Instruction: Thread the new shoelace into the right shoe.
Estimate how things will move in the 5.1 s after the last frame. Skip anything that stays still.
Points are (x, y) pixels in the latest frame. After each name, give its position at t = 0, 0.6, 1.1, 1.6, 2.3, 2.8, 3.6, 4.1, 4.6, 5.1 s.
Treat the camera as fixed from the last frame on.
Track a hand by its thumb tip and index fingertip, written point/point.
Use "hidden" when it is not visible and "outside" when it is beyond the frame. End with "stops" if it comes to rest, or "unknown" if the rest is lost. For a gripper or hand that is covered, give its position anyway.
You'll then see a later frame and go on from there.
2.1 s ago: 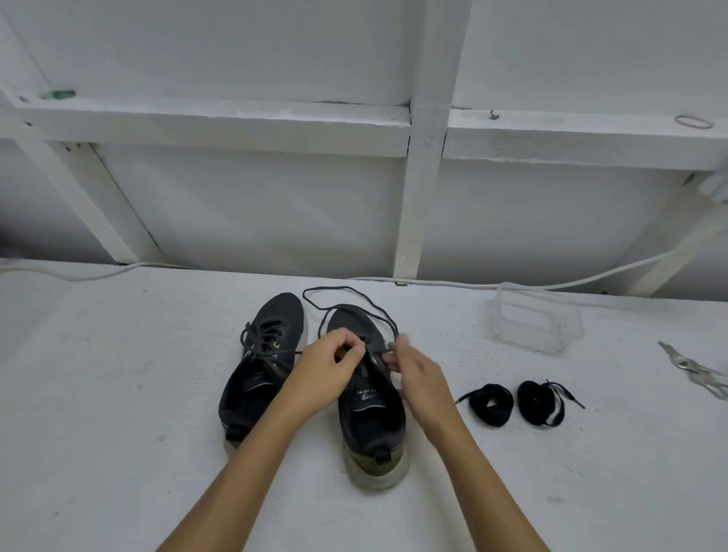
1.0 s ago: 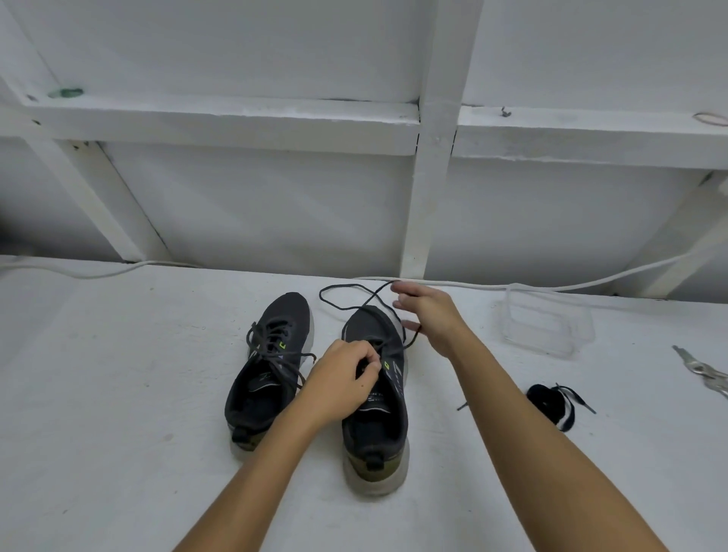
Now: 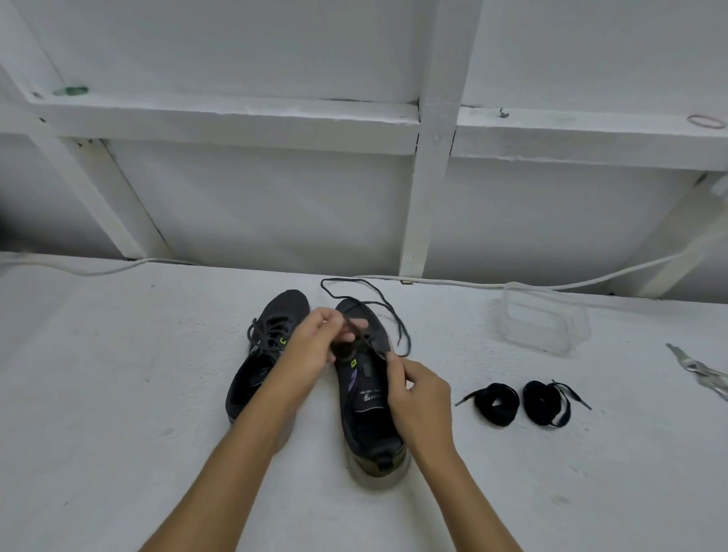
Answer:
dark gray shoelace: (366, 316) (360, 321) (362, 324) (333, 333) (344, 303) (341, 328) (357, 339) (363, 294) (354, 334) (359, 327)
left hand: (341, 314)/(346, 324) (345, 327)/(341, 336) (368, 355)/(359, 367) (286, 264)/(286, 280) (315, 237)/(326, 251) (285, 261)/(290, 274) (329, 276)/(333, 285) (359, 219)/(368, 225) (306, 283)/(317, 299) (333, 290)/(344, 296)
right hand: (392, 356)/(383, 377) (393, 358)/(390, 393) (394, 357)/(393, 394) (398, 359)/(400, 396) (370, 338)/(360, 342) (386, 345)/(382, 348) (385, 332)/(377, 320) (360, 335)/(360, 335) (396, 355)/(391, 371) (364, 361)/(358, 365)

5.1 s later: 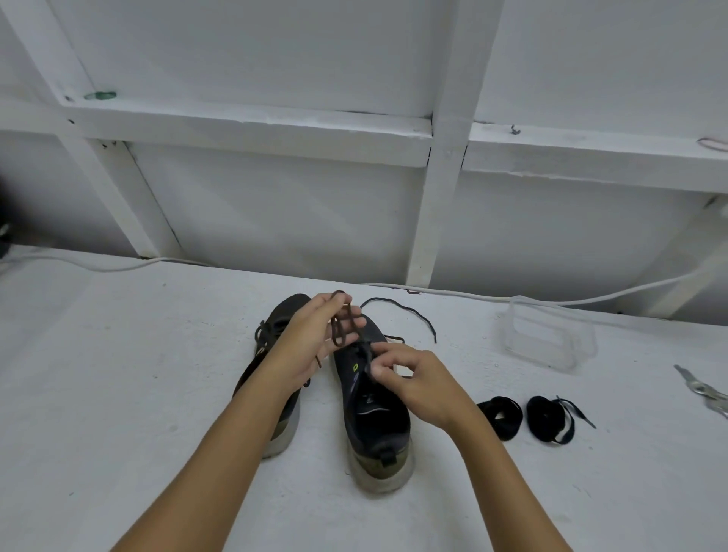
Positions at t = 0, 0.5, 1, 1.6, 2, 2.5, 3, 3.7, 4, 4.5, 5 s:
dark gray shoelace: (365, 333) (397, 328) (397, 332) (388, 300) (395, 329) (371, 346) (389, 327) (387, 334) (386, 331) (390, 333) (391, 334)
left hand: (342, 296)/(352, 302) (352, 317)/(355, 320) (365, 337)/(361, 341) (391, 278)/(403, 289) (345, 329)/(330, 349) (311, 289)/(299, 305) (305, 304)/(304, 327) (318, 360)/(324, 372) (323, 322)/(330, 329) (340, 361)/(345, 356) (341, 359)/(346, 356)
right hand: (369, 368)/(363, 371) (428, 330)/(421, 337) (425, 332)/(418, 333) (364, 321)/(370, 344) (425, 314)/(413, 324) (387, 340)/(380, 331) (396, 318)/(399, 294) (425, 297)/(419, 303) (411, 312)/(422, 313) (371, 375)/(373, 370) (371, 370)/(364, 366)

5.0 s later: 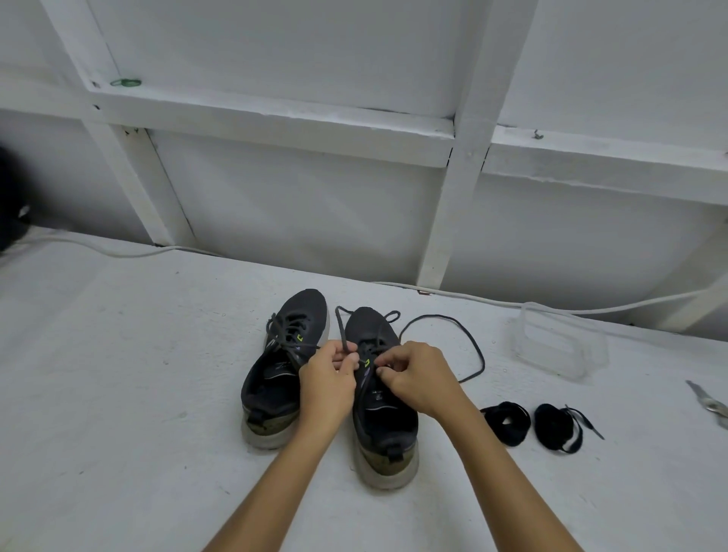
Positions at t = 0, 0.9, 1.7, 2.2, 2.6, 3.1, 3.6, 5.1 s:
dark gray shoelace: (403, 333) (402, 331) (405, 337) (415, 334) (412, 333) (422, 335) (412, 329) (400, 329)
left hand: (351, 355)/(356, 353) (357, 301)/(359, 296) (377, 359)/(371, 355) (370, 355)/(368, 390) (374, 351)/(377, 363) (383, 356)/(380, 368) (372, 358)/(375, 359) (367, 366)/(386, 347)
right hand: (381, 368)/(374, 364) (378, 362)/(373, 366) (422, 350)/(414, 352) (391, 367)/(398, 380) (421, 327)/(408, 338) (437, 326)/(409, 345) (413, 322)/(408, 338) (416, 297)/(409, 302)

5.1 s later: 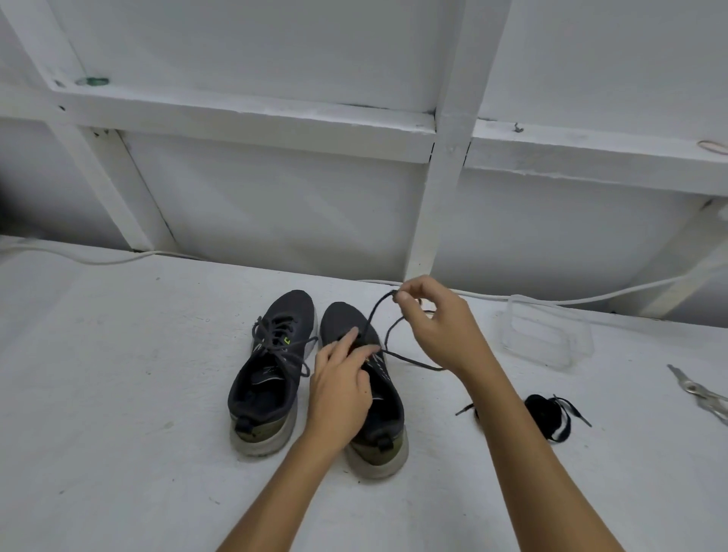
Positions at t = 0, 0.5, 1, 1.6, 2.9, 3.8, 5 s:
dark gray shoelace: (388, 328) (391, 335) (379, 335) (388, 332) (371, 334) (374, 323) (378, 325)
left hand: (357, 367)/(375, 347) (358, 365)/(328, 376) (379, 339)/(378, 314) (387, 323)/(392, 331) (291, 306)/(295, 308) (361, 355)/(362, 348) (358, 351)/(362, 359)
right hand: (403, 295)/(396, 300) (387, 362)/(382, 355) (397, 320)/(395, 320) (400, 317)/(401, 332) (426, 360)/(419, 367) (379, 348)/(374, 349) (383, 344)/(373, 347)

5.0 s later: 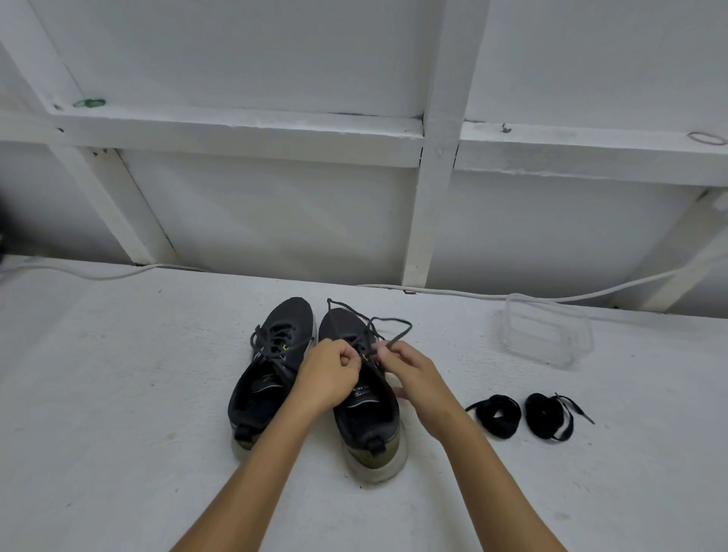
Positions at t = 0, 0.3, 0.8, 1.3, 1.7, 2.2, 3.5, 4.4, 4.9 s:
dark gray shoelace: (374, 329) (373, 327) (365, 336) (359, 339) (360, 343) (340, 347) (389, 313) (379, 329) (374, 329)
left hand: (356, 356)/(360, 364) (346, 349)/(350, 358) (353, 351)/(349, 352) (337, 325)/(349, 341) (341, 376)/(334, 382) (294, 302)/(283, 322) (365, 319)/(364, 328) (302, 314)/(283, 336) (322, 318)/(310, 339)
right hand: (380, 348)/(370, 351) (370, 361)/(368, 353) (375, 357)/(364, 361) (384, 359)/(383, 394) (382, 359)/(386, 394) (387, 358)/(399, 393) (408, 318)/(397, 321) (446, 327)/(439, 329) (381, 336)/(381, 331)

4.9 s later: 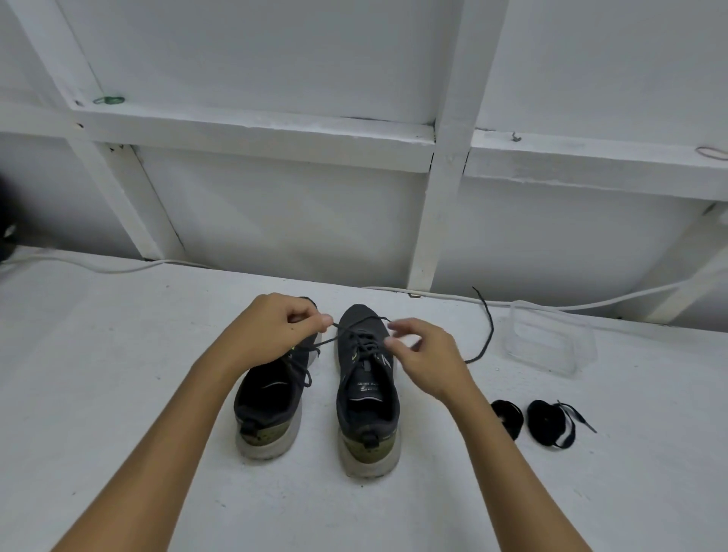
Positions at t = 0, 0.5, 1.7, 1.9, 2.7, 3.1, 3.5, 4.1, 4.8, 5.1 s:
dark gray shoelace: (381, 330) (384, 331) (375, 332) (376, 329) (372, 341) (369, 340) (368, 340) (368, 346) (358, 342) (371, 341)
left hand: (331, 317)/(318, 338) (313, 318)/(310, 338) (320, 350)/(335, 357) (324, 354)/(331, 365) (346, 357)/(350, 354) (346, 353)/(350, 352) (346, 356)/(350, 356) (358, 379)/(359, 349) (330, 342)/(327, 345) (354, 359)/(340, 355)
right hand: (387, 337)/(387, 332) (398, 319)/(394, 310) (382, 314)/(376, 325) (390, 307)/(384, 310) (378, 363)/(368, 355) (358, 363)/(355, 358) (362, 362)/(357, 355) (364, 360)/(364, 364) (369, 353)/(372, 360) (408, 335)/(394, 341)

